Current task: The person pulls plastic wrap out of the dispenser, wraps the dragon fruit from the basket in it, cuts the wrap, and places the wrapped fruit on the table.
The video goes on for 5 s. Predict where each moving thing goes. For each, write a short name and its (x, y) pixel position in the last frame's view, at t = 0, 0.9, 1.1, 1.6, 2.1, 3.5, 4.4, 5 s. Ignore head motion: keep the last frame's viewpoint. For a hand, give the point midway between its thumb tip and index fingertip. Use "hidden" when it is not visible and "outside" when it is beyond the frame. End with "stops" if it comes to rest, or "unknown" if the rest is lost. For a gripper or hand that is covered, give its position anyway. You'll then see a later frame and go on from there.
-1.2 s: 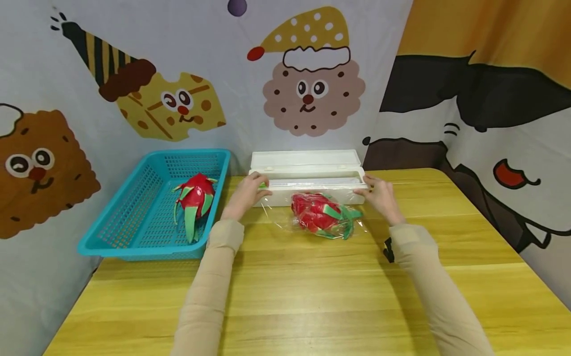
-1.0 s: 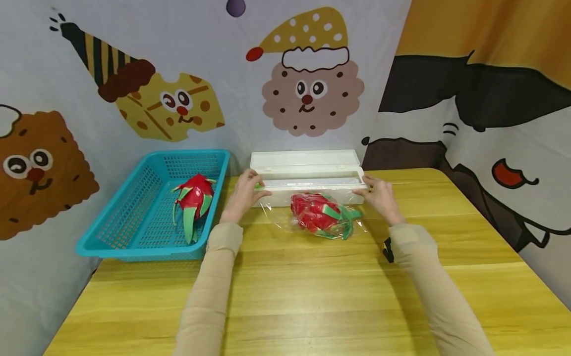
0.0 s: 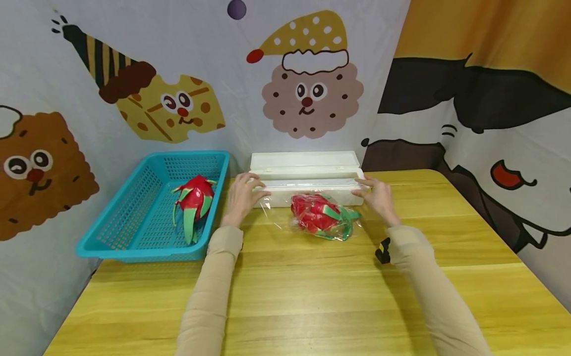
clear plastic wrap sheet: (313, 214) (315, 216) (316, 216) (319, 216) stops
left hand: (268, 191) (277, 200) (283, 207) (298, 214) (296, 218) (299, 219) (290, 213) (290, 214)
right hand: (357, 186) (352, 204) (349, 210) (345, 218) (346, 216) (354, 226) (351, 222) (348, 215)

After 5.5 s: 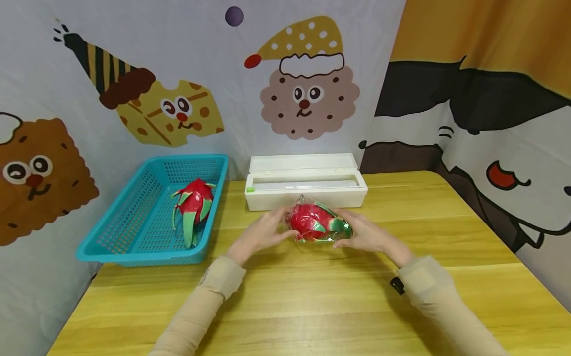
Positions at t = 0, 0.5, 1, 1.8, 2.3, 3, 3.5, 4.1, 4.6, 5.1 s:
right hand: (332, 227) (330, 222) (330, 221) (329, 219) (329, 215) (332, 219) (331, 216) (329, 217) (328, 219) (311, 214)

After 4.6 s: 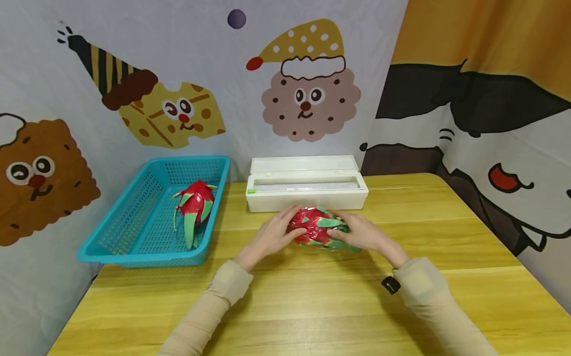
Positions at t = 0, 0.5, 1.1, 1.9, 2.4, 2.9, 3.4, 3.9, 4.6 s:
red dragon fruit with green leaves: (318, 227) (316, 223) (311, 225) (312, 225) (337, 222) (370, 222) (406, 219) (432, 220) (430, 220)
clear plastic wrap sheet: (318, 227) (316, 223) (309, 223) (310, 223) (335, 220) (368, 220) (405, 217) (430, 218) (428, 218)
left hand: (305, 217) (299, 211) (242, 199) (219, 205) (220, 204) (219, 204) (219, 204) (220, 204) (225, 203)
right hand: (329, 221) (312, 216) (301, 222) (304, 221) (329, 218) (365, 215) (403, 211) (430, 208) (427, 207)

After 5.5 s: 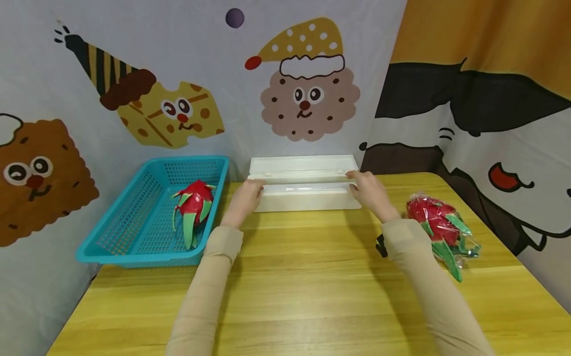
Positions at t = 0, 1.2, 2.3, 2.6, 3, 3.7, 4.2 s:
clear plastic wrap sheet: hidden (305, 185) (306, 178) (306, 177) (306, 176) (306, 173) (307, 170)
left hand: (265, 186) (264, 182) (261, 169) (260, 166) (259, 165) (258, 160) (256, 155)
right hand: (350, 181) (348, 178) (354, 163) (355, 161) (356, 160) (359, 156) (361, 152)

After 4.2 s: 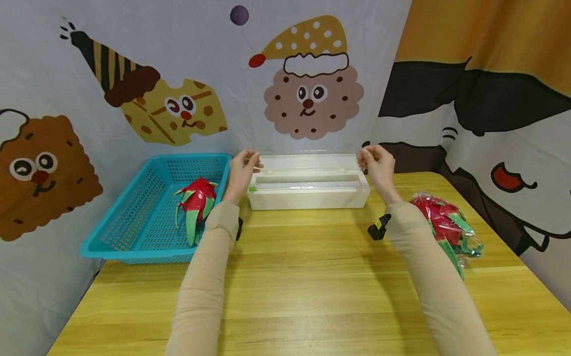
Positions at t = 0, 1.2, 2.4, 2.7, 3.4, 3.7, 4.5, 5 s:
clear plastic wrap sheet: (310, 168) (310, 162) (310, 156) (310, 154) (312, 151) (312, 149) (312, 145) (313, 143)
left hand: (259, 153) (258, 142) (254, 131) (253, 127) (251, 121) (250, 117) (247, 111) (246, 106)
right hand: (364, 151) (369, 139) (374, 127) (376, 123) (380, 117) (382, 114) (386, 107) (391, 102)

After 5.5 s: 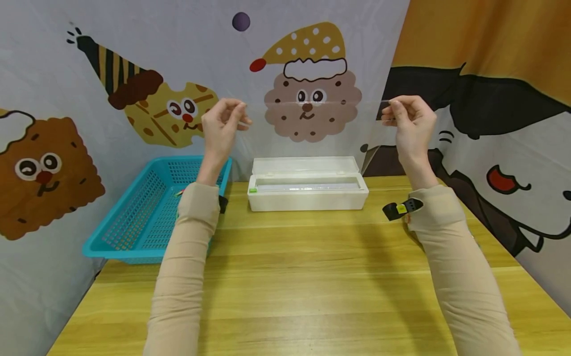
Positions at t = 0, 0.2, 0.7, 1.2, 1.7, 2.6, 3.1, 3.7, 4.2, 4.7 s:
clear plastic wrap sheet: (312, 141) (313, 140) (313, 137) (313, 135) (314, 133) (317, 148) (319, 184) (318, 230) (314, 251) (313, 263)
left hand: (246, 104) (245, 103) (243, 98) (241, 93) (237, 89) (236, 117) (237, 178) (235, 271) (242, 312) (255, 331)
right hand: (394, 100) (395, 99) (400, 92) (405, 86) (410, 81) (424, 115) (432, 187) (426, 268) (408, 302) (389, 314)

